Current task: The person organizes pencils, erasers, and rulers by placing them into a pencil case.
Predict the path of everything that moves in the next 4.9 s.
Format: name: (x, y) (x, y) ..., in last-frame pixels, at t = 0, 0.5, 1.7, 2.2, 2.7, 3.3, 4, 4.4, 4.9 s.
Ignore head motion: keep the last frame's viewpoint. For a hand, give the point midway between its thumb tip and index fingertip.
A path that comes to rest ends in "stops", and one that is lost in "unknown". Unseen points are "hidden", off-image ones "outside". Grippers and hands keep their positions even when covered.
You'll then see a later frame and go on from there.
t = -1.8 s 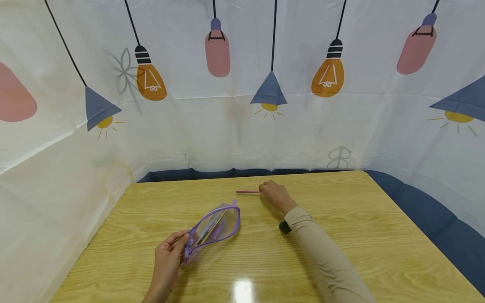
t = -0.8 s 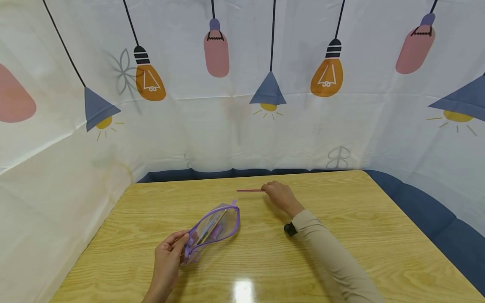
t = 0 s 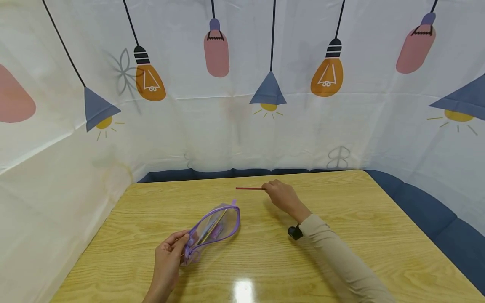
red pencil: (255, 189) (258, 188) (254, 191) (254, 192) (251, 195) (248, 196) (241, 204) (239, 207) (234, 213)
left hand: (189, 235) (188, 236) (187, 236) (187, 234) (191, 231) (196, 228) stops
right hand: (265, 192) (266, 193) (262, 195) (260, 197) (257, 200) (252, 202) (242, 210) (238, 212) (231, 219)

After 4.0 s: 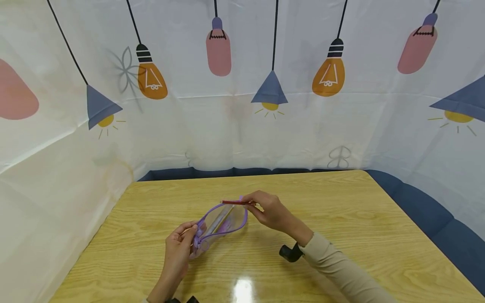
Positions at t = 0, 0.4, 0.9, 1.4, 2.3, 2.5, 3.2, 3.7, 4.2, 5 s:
red pencil: (243, 203) (241, 206) (236, 211) (227, 219) (219, 225) (218, 224) (219, 227) (219, 228) (216, 230) (213, 225)
right hand: (244, 208) (240, 211) (233, 217) (229, 222) (224, 225) (224, 225) (224, 227) (223, 227) (219, 227) (215, 222)

